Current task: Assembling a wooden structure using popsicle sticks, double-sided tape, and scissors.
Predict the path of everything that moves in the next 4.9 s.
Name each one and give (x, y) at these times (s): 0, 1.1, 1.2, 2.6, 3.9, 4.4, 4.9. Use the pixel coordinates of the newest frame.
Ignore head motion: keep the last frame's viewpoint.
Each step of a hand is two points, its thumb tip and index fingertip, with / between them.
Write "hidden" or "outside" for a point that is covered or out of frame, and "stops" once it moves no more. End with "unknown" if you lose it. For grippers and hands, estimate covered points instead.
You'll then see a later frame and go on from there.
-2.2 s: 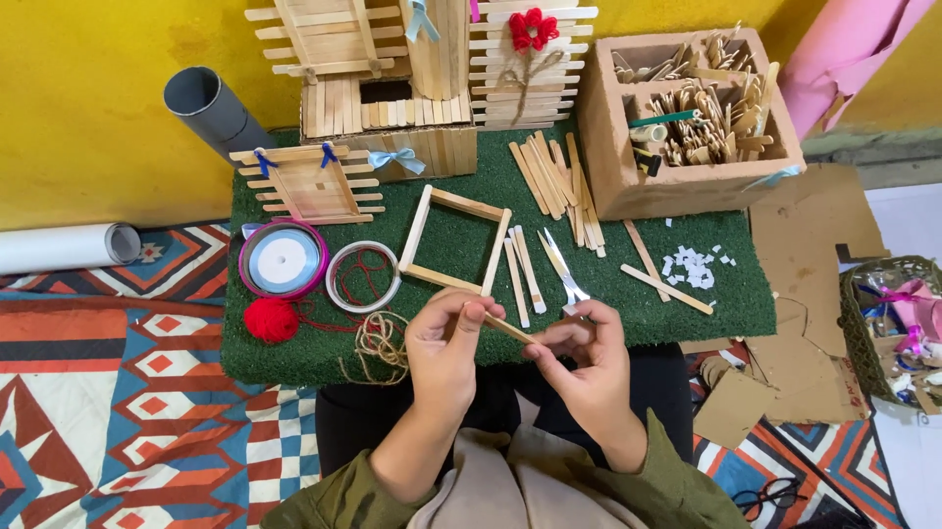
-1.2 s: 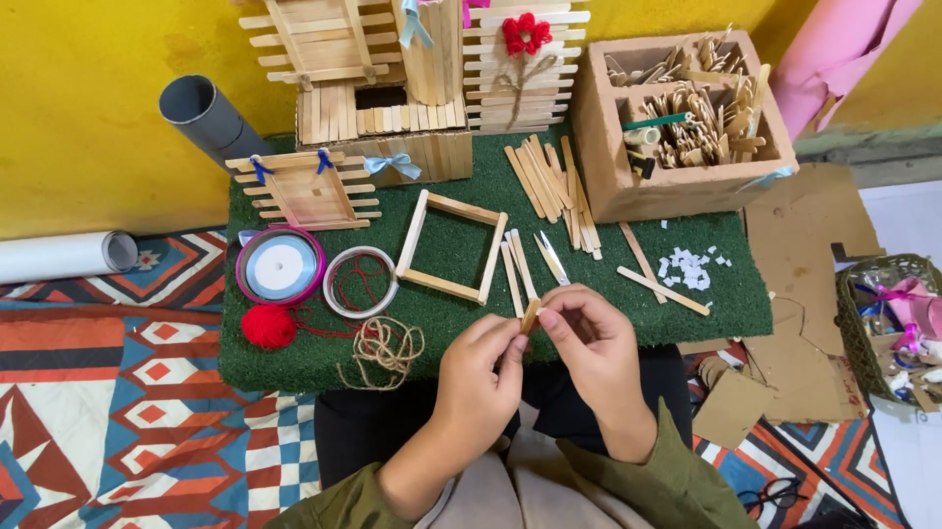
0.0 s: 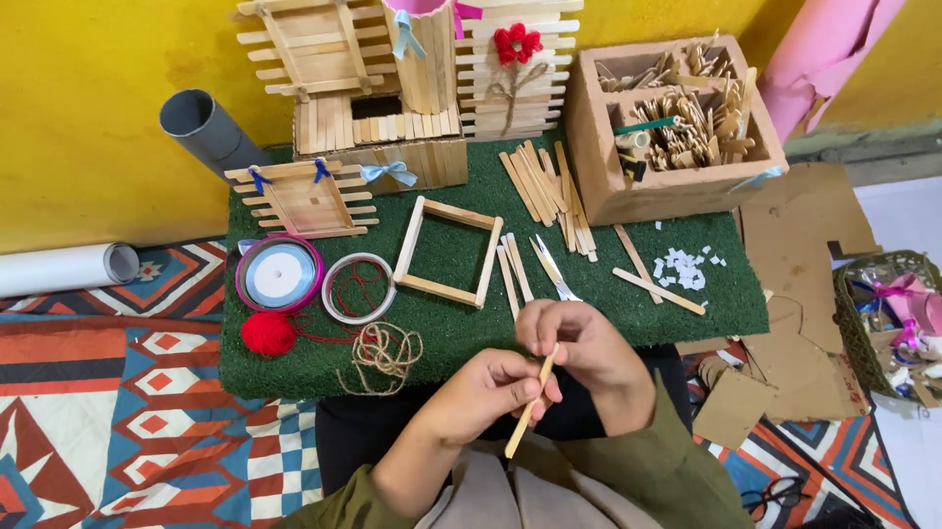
popsicle stick with taped ends: (531, 401) (540, 280) stops
white double-sided tape roll: (359, 288) (358, 283) (359, 284) (449, 309) (483, 332) (476, 332) (503, 357)
black-handled scissors: (562, 288) (562, 288) (562, 288) (507, 321) (522, 333) (577, 283) (573, 285)
left hand: (540, 387)/(552, 395) (394, 310)/(383, 264) (389, 305)/(384, 263) (452, 316)/(447, 295) (484, 346)/(487, 302) (480, 347)/(482, 312) (494, 355)/(487, 306)
right hand: (550, 355)/(553, 354) (557, 312)/(556, 303) (554, 310)/(555, 303) (555, 357)/(519, 309) (575, 351)/(549, 318) (587, 337)/(588, 257) (596, 326)/(597, 296)

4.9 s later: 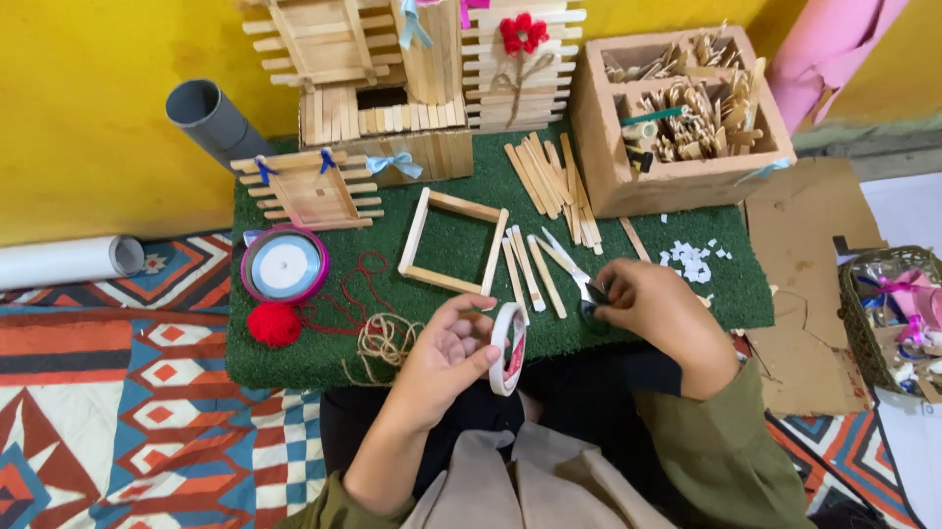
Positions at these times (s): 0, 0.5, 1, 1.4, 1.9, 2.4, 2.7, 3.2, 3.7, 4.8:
popsicle stick with taped ends: (548, 276) (548, 276) (548, 276) (548, 276) (560, 255) (468, 308) (473, 314) (471, 321) (471, 314) (543, 268)
white double-sided tape roll: (508, 348) (537, 374) (574, 415) (491, 335) (381, 283) stops
left hand: (498, 346)/(492, 298) (531, 378)/(528, 304) (559, 440)/(527, 307) (488, 370)/(390, 283) (431, 301)/(415, 265) (485, 319)/(488, 320) (494, 324)/(493, 328) (497, 327)/(492, 328) (494, 326)/(494, 325) (403, 310)/(393, 287)
right hand: (601, 318)/(602, 288) (534, 319)/(540, 313) (544, 322)/(548, 314) (550, 304)/(558, 291) (583, 294)/(593, 281) (543, 325)/(549, 330) (523, 336)/(529, 342) (523, 337)/(533, 342) (524, 333)/(521, 347) (562, 304)/(570, 307)

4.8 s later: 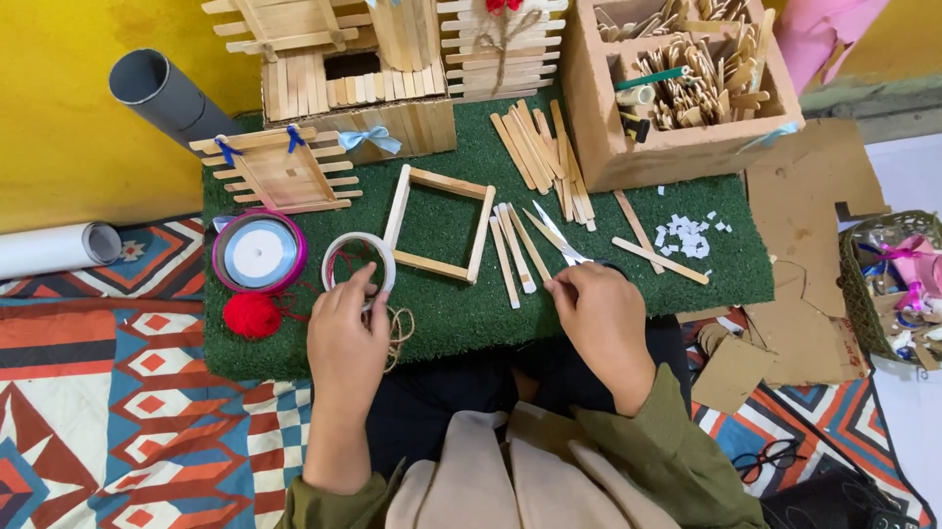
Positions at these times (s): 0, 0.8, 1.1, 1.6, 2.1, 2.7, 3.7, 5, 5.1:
white double-sided tape roll: (359, 267) (327, 273) (341, 250) (340, 248) (340, 248) (340, 248) (340, 248) (305, 246) (304, 247)
pale popsicle stick: (659, 260) (646, 246) (637, 251) (620, 240) stops
left hand: (384, 295)/(372, 271) (320, 308)/(315, 288) (353, 269)/(368, 256) (361, 270)/(351, 251) (341, 268)/(354, 262) (335, 270)/(349, 265) (360, 272)/(361, 251) (312, 274)/(309, 257) (311, 273)/(308, 261)
right hand: (550, 285)/(559, 287) (663, 258)/(664, 257) (638, 241)/(639, 236) (645, 233)/(653, 232) (654, 244)/(651, 238) (643, 250)/(636, 237) (629, 261)/(634, 249) stops

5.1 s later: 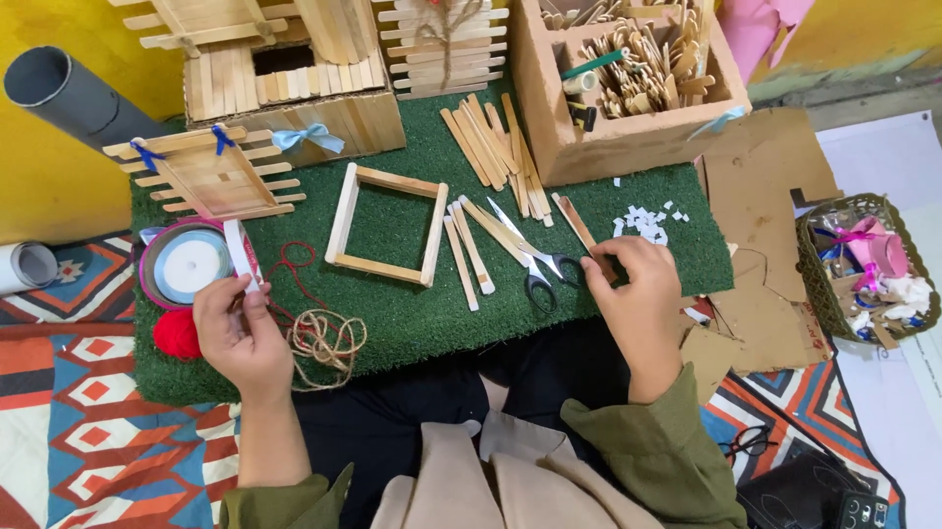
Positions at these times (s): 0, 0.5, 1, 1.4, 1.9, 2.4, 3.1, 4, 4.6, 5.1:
white double-sided tape roll: (243, 259) (240, 260) (286, 255) stops
pale popsicle stick: (577, 232) (575, 228) (575, 225) (590, 216) (466, 298) (441, 286) (459, 327) (471, 324) (472, 328) (482, 330)
brownish popsicle stick: (586, 235) (586, 232) (585, 234) (602, 228) (479, 306) (518, 300) (496, 335) (540, 336) (489, 330) (492, 326)
left hand: (250, 286)/(247, 273) (252, 288)/(243, 270) (312, 280)/(294, 249) (300, 279)/(284, 249) (459, 289)/(464, 275) (442, 287)/(457, 291) (447, 277)/(485, 275) (454, 288)/(492, 279) (460, 286)/(486, 289) (469, 289)/(491, 282)
right hand: (590, 257)/(595, 252) (605, 259)/(604, 238) (594, 256)/(600, 255) (606, 246)/(615, 247) (484, 334)/(489, 329) (516, 318)/(523, 314) (488, 327)/(486, 322) (514, 318)/(522, 325) (493, 342)/(492, 315) (498, 337)/(493, 319)

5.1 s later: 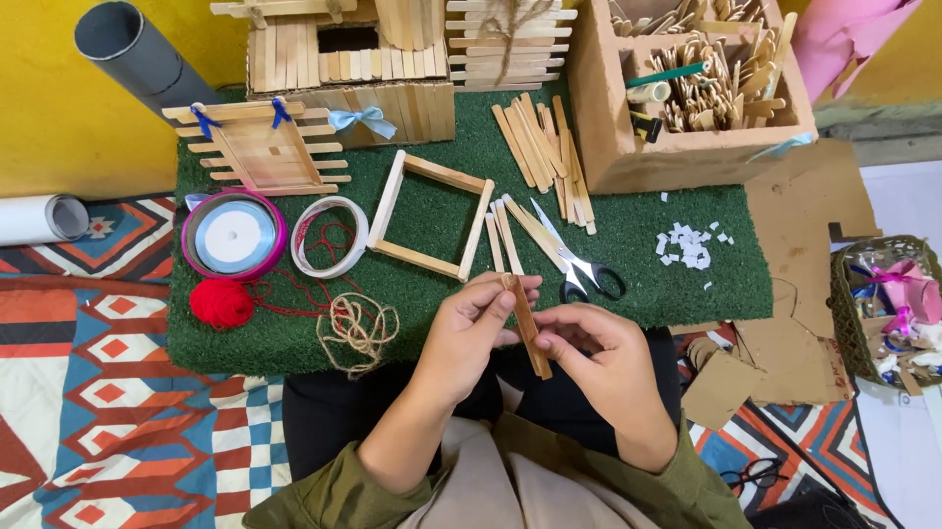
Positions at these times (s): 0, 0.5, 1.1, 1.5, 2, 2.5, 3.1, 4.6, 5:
pale popsicle stick: (524, 329) (527, 325) (515, 316) (516, 327) (518, 318) (537, 322) (522, 325) (531, 236) (536, 241)
brownish popsicle stick: (531, 326) (532, 322) (518, 316) (517, 327) (519, 316) (537, 320) (524, 324) (533, 234) (538, 240)
left hand: (513, 286)/(534, 281) (513, 290)/(535, 278) (508, 302)/(526, 296) (492, 314)/(496, 308) (485, 310)/(505, 283) (495, 329)/(515, 297) (501, 322)/(501, 307) (528, 221)/(540, 200) (532, 228)/(539, 193)
right hand: (536, 338)/(533, 319) (539, 329)/(532, 316) (532, 348)/(530, 319) (543, 344)/(544, 332) (551, 349)/(554, 331) (574, 338)/(578, 330) (558, 344)/(566, 339) (548, 273)/(561, 265) (555, 279)/(558, 277)

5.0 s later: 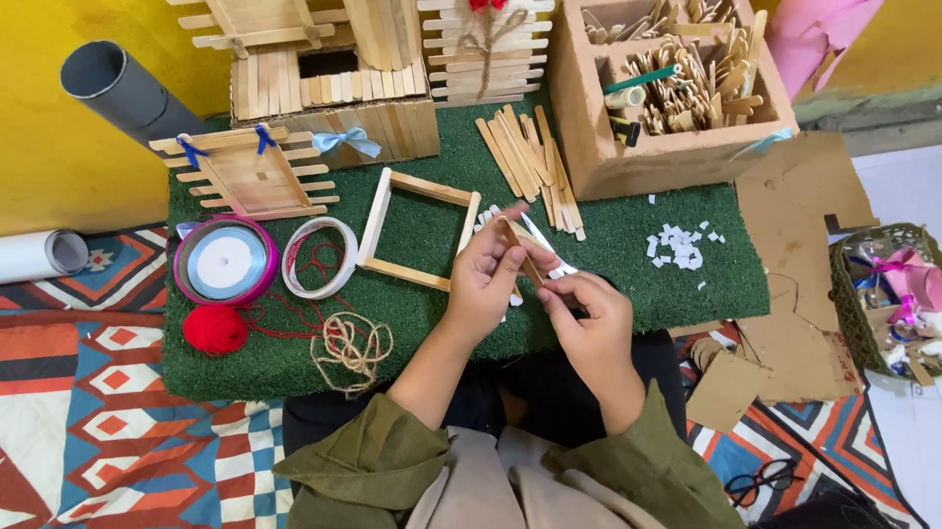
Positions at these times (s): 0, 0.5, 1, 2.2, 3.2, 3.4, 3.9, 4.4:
left hand: (517, 241)/(522, 206) (532, 255)/(531, 249) (528, 246)/(529, 239) (523, 246)/(524, 238) stops
right hand: (543, 290)/(547, 288) (521, 239)/(532, 207) (527, 210)/(527, 211) (533, 215)/(529, 224) (521, 223)/(520, 222) (519, 221)/(521, 219) (512, 226)/(520, 228) (530, 210)/(522, 220)

